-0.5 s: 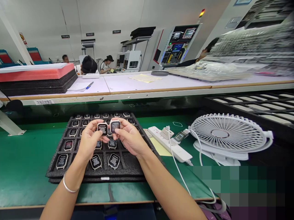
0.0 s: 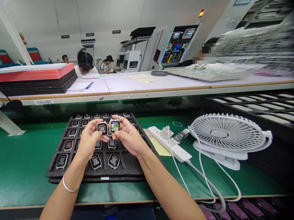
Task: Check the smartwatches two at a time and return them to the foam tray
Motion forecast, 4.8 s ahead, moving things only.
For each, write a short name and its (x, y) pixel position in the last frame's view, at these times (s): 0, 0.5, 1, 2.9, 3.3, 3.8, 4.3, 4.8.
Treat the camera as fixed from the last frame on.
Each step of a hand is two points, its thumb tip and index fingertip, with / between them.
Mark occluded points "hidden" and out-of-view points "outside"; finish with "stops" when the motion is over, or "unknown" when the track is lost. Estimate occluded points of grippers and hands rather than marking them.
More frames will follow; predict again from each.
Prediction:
white smartwatch: (102, 128) (104, 130) (104, 130) (43, 187) (100, 116) (101, 123) (104, 123) (104, 124)
white smartwatch: (115, 126) (116, 128) (117, 128) (161, 190) (112, 117) (114, 123) stops
left hand: (104, 131)/(102, 121) (103, 126)/(103, 123) (104, 130)/(104, 124) (68, 206)/(59, 129) (109, 120)/(100, 110) (100, 116)/(101, 116) (106, 126)/(103, 115) (106, 128)/(103, 115)
right hand: (114, 133)/(112, 117) (115, 125)/(113, 121) (113, 129)/(113, 122) (159, 209)/(134, 160) (112, 113)/(109, 111) (116, 116)/(110, 117) (114, 126)/(111, 119) (114, 130)/(111, 119)

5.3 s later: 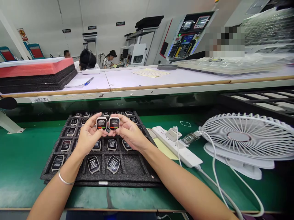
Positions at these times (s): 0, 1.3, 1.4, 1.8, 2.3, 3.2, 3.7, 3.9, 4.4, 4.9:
white smartwatch: (102, 123) (101, 124) (102, 124) (103, 126) (104, 127) (104, 126) (96, 96) (91, 82) (94, 85) (97, 126)
white smartwatch: (114, 123) (114, 123) (114, 124) (115, 125) (116, 125) (116, 124) (111, 95) (109, 79) (117, 82) (112, 126)
left hand: (106, 129)/(102, 114) (108, 129)/(102, 116) (108, 130)/(102, 116) (104, 128)/(104, 117) (104, 129)/(105, 118) (103, 129)/(104, 118) (97, 102)/(95, 84) (99, 90)/(91, 65) (106, 93)/(95, 64) (105, 131)/(99, 115)
right hand: (115, 131)/(111, 117) (113, 130)/(110, 117) (114, 131)/(110, 117) (113, 128)/(111, 119) (114, 130)/(112, 119) (114, 130)/(112, 119) (113, 84)/(107, 84) (115, 65)/(105, 68) (114, 94)/(111, 66) (113, 131)/(108, 117)

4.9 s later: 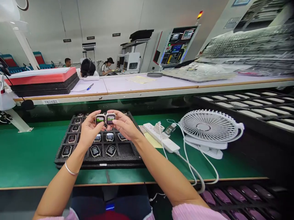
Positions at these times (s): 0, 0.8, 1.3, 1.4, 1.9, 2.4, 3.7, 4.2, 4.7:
white smartwatch: (100, 119) (102, 121) (101, 123) (101, 124) (106, 126) (129, 150) (56, 174) outside outside
white smartwatch: (111, 119) (112, 120) (111, 123) (111, 125) (116, 125) (144, 143) (78, 168) (11, 185) (13, 182)
black foam tray of white watches: (103, 136) (103, 136) (103, 136) (103, 136) (103, 136) (103, 136) (49, 157) outside (11, 159)
black foam tray of purple watches: hidden hidden hidden hidden hidden hidden (107, 141) (107, 141) (100, 140)
left hand: (106, 122)/(101, 111) (104, 124)/(102, 113) (102, 125)/(101, 116) (102, 125)/(101, 117) (111, 130)/(107, 120) (131, 156)/(128, 144) unknown
right hand: (111, 121)/(108, 113) (110, 124)/(108, 115) (111, 124)/(109, 118) (112, 124)/(109, 120) (115, 126)/(113, 120) (141, 149)/(137, 136) (85, 144)/(84, 138) (28, 164)/(30, 158) (107, 120)/(106, 114)

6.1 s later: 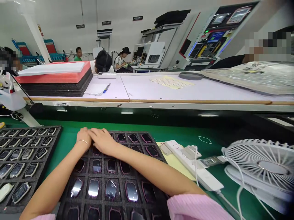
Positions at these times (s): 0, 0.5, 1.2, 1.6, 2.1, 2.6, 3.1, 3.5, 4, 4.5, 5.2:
black foam tray of purple watches: (113, 177) (122, 181) stops
purple smartwatch: hidden (92, 131) (111, 149) (112, 151) (112, 153) (112, 153) (112, 152) (111, 153) (112, 152) (112, 152) (113, 147)
purple smartwatch: hidden (103, 133) (121, 150) (123, 153) (123, 153) (125, 153) (125, 154) (125, 155) (126, 154) (127, 153) (124, 149)
left hand: (95, 136)/(92, 131) (95, 135)/(93, 130) (115, 152)/(114, 144) (116, 153)/(114, 144) (116, 154)/(115, 145) (117, 154)/(115, 146) (117, 153)/(115, 146) (116, 154)/(115, 146) (116, 153)/(114, 145) (117, 154)/(115, 146) (120, 150)/(114, 141)
right hand: (94, 142)/(92, 137) (101, 137)/(102, 134) (124, 152)/(120, 142) (127, 154)/(119, 144) (128, 154)/(119, 145) (130, 156)/(121, 145) (131, 157)/(121, 146) (131, 157)/(121, 147) (132, 156)/(122, 146) (132, 156)/(122, 146) (129, 149)/(121, 141)

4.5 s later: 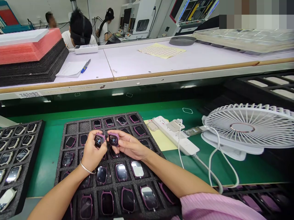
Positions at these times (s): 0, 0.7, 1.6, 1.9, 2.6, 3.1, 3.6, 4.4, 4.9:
purple smartwatch: (99, 141) (100, 135) (104, 136) (105, 137) (104, 136) (106, 138) (106, 138) (105, 135) hidden
purple smartwatch: (113, 139) (112, 135) (115, 135) (115, 135) (115, 135) (116, 136) (116, 137) (116, 133) (154, 219)
left hand: (104, 141)/(102, 133) (106, 137)/(101, 128) (107, 139)/(104, 131) (107, 140)/(104, 131) (107, 141)/(104, 131) (107, 136)/(106, 132) (107, 138)/(105, 132) (111, 140)/(106, 128) unknown
right hand: (119, 142)/(109, 133) (115, 134)/(108, 127) (114, 138)/(111, 130) (114, 137)/(111, 130) (114, 143)/(111, 127) (114, 136)/(113, 132) (113, 141)/(112, 132) (115, 139)/(112, 128) unknown

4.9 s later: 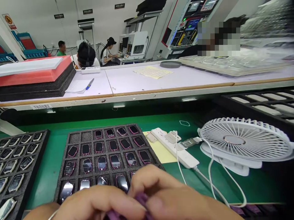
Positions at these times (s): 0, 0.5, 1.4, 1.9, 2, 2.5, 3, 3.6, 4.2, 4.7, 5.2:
purple smartwatch: hidden hidden (98, 120) (100, 119) (100, 120) (100, 121) (100, 121) (100, 121) (103, 123) stops
purple smartwatch: (142, 204) (144, 160) (112, 122) (112, 120) (112, 120) (113, 121) stops
right hand: outside/(140, 209) (138, 188)/(137, 145) (117, 112)/(107, 114) (114, 127)/(109, 113) (114, 129)/(108, 114) (114, 129)/(110, 114) (115, 130)/(110, 114) (115, 129)/(110, 114) (112, 125)/(111, 115) (113, 128)/(111, 115) (113, 129)/(110, 116)

